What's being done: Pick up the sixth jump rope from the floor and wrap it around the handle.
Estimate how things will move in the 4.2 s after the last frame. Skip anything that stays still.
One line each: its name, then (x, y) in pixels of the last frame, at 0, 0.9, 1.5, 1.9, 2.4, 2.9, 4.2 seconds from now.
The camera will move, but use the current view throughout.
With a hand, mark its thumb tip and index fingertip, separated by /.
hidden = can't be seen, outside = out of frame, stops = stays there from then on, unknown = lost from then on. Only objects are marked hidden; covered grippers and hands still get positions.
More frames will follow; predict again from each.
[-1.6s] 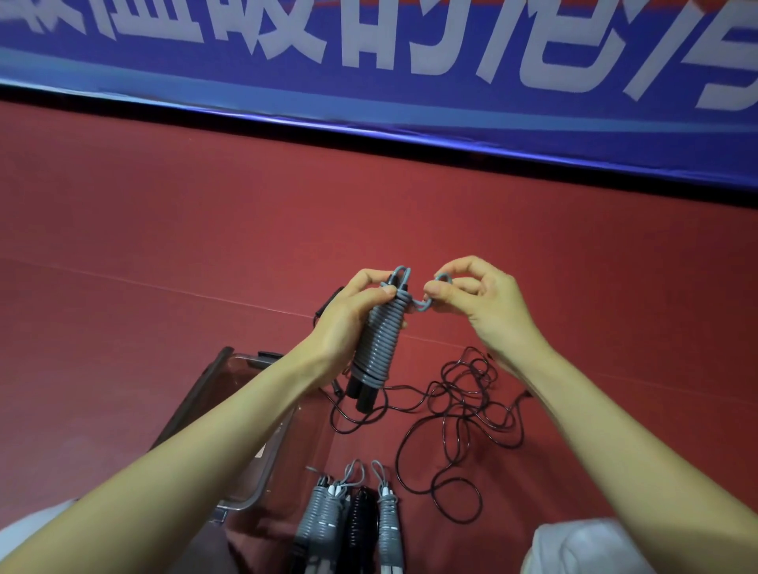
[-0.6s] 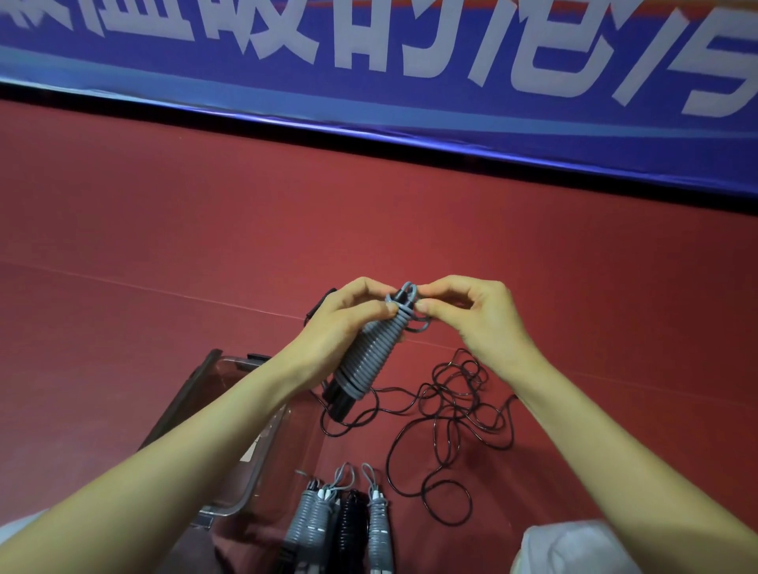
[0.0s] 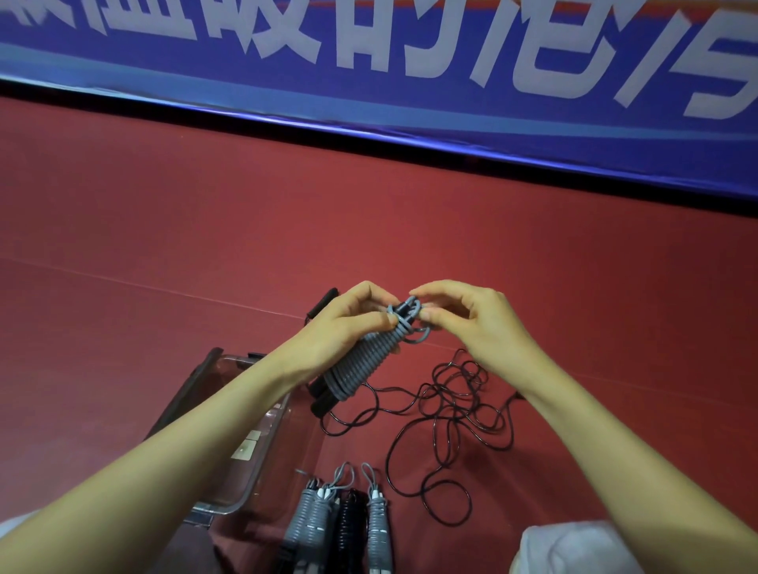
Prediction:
gray wrapped jump rope with black handles: (366, 355) (374, 355) (367, 355) (371, 354) (369, 354) (365, 361) (406, 362)
left hand: (399, 321)/(395, 308) (399, 316)/(397, 307) (400, 316)/(399, 304) (404, 315)/(397, 302) (401, 313)/(398, 302) (405, 325)/(400, 310) (407, 328)/(413, 316)
right hand: (421, 314)/(407, 297) (424, 311)/(423, 304) (421, 312)/(414, 300) (420, 306)/(423, 305) (417, 320)/(423, 298) (414, 301)/(411, 308) (417, 307)/(421, 300)

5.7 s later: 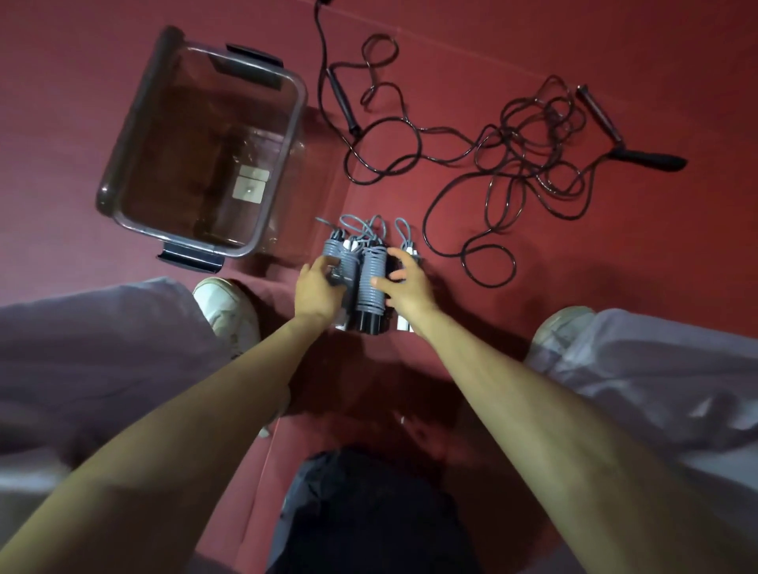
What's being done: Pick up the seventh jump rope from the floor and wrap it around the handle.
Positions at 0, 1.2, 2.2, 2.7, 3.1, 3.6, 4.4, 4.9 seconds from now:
black jump rope with slim handles: (497, 133) (497, 133) (401, 120) (447, 21) outside outside outside outside
left hand: (339, 290)/(335, 267) (364, 149)/(371, 139) (402, 105)/(399, 93) outside outside outside outside outside
right hand: (370, 285)/(381, 256) (435, 162)/(441, 138) (427, 152)/(427, 112) (484, 46)/(479, 49) outside outside (515, 18)/(511, 42) outside

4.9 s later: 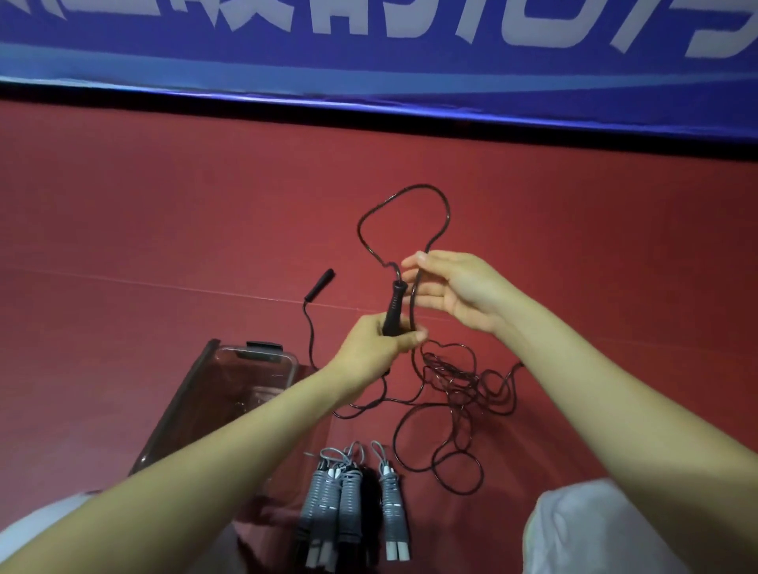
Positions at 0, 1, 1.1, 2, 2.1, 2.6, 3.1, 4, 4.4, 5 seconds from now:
black jump rope with slim handles: (403, 314) (404, 315) (394, 310) (392, 309) (386, 302) (358, 299) (374, 311) (362, 300) (352, 301) (374, 307)
left hand: (424, 336)/(424, 335) (424, 329)/(422, 325) (415, 306)/(413, 305) (405, 296)/(400, 304) (402, 286)/(397, 293) (370, 268)/(363, 273) (379, 259)/(385, 278) (360, 257)/(352, 265) (355, 250)/(350, 261) (386, 250)/(393, 266)
right hand: (414, 256)/(401, 266) (421, 243)/(413, 243) (431, 237)/(413, 242) (416, 253)/(408, 261) (400, 278)/(397, 280) (445, 316)/(436, 282) (396, 309)/(395, 318) (444, 321)/(437, 320) (412, 340)/(427, 337) (425, 290)/(416, 287)

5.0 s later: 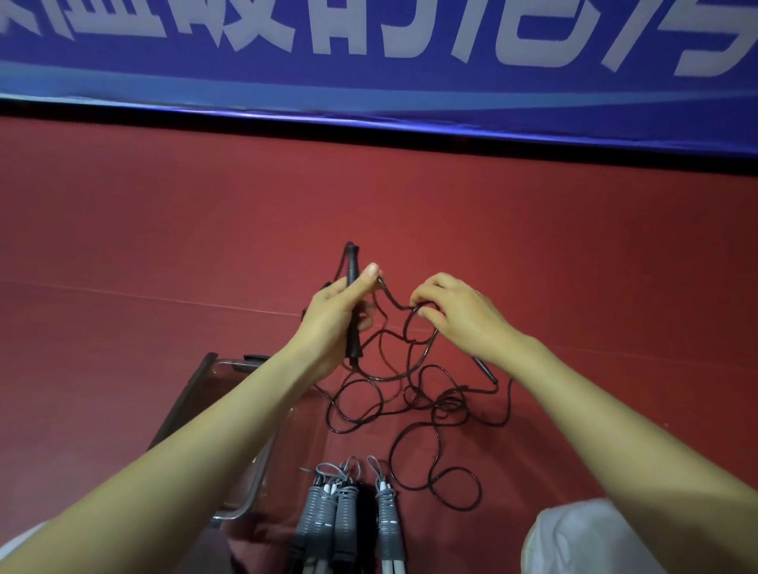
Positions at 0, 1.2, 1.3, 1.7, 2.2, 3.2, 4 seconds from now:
black jump rope with slim handles: (367, 322) (359, 323) (358, 325) (345, 318) (364, 350) (352, 321) (384, 333)
left hand: (378, 267)/(385, 282) (368, 278)/(367, 276) (359, 277)/(358, 275) (329, 305)/(327, 312) (371, 328)/(368, 329) (360, 265)/(356, 270) (402, 296)/(400, 300)
right hand: (418, 305)/(409, 302) (384, 347)/(393, 343) (400, 343)/(408, 336) (483, 265)/(495, 270) (439, 287)/(444, 289) (413, 371)/(414, 375) (427, 320)/(400, 313)

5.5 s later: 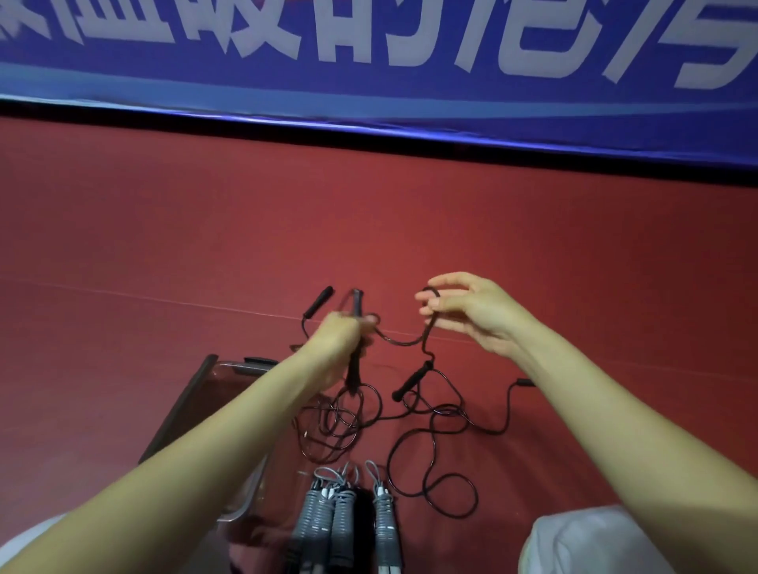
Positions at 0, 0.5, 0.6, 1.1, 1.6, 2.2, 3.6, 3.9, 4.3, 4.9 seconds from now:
black jump rope with slim handles: (370, 353) (388, 351) (383, 343) (364, 329) (363, 329) (407, 328) (410, 300) (437, 259) (461, 260) (413, 293)
left hand: (374, 319)/(377, 325) (406, 314)/(405, 314) (395, 300)/(396, 300) (369, 272)/(370, 274) (348, 273)/(356, 279) (405, 314)/(394, 304) (367, 260)/(370, 266) (394, 285)/(406, 317) (436, 313)/(445, 342) (391, 276)/(389, 277)
right hand: (428, 306)/(426, 286) (434, 270)/(433, 264) (425, 310)/(413, 300) (384, 356)/(374, 334) (411, 298)/(396, 305) (401, 299)/(392, 299) (401, 321)/(426, 329) (425, 269)/(442, 285) (446, 239)/(429, 269) (386, 303)/(397, 311)

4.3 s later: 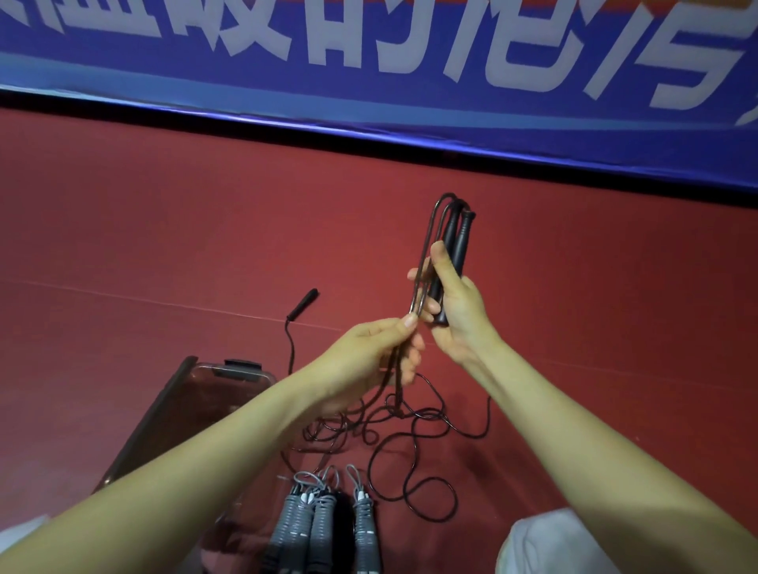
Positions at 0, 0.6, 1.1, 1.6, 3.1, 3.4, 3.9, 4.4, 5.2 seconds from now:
black jump rope with slim handles: (444, 266) (396, 298) (389, 318) (390, 319) (365, 311) (412, 259) (389, 275) (353, 400) (387, 310)
left hand: (419, 318)/(427, 347) (375, 281)/(373, 281) (350, 277)/(350, 285) (355, 280)/(358, 271) (370, 293)/(368, 294) (402, 294)/(417, 319) (371, 329)/(335, 346) (357, 372)/(335, 378) (394, 336)/(397, 351)
right hand: (429, 245)/(412, 275) (369, 307)/(380, 315) (362, 340)/(391, 343) (360, 343)/(390, 347) (352, 333)/(350, 360) (390, 278)/(380, 298) (385, 297)/(384, 323) (370, 429)/(388, 419) (397, 327)/(404, 313)

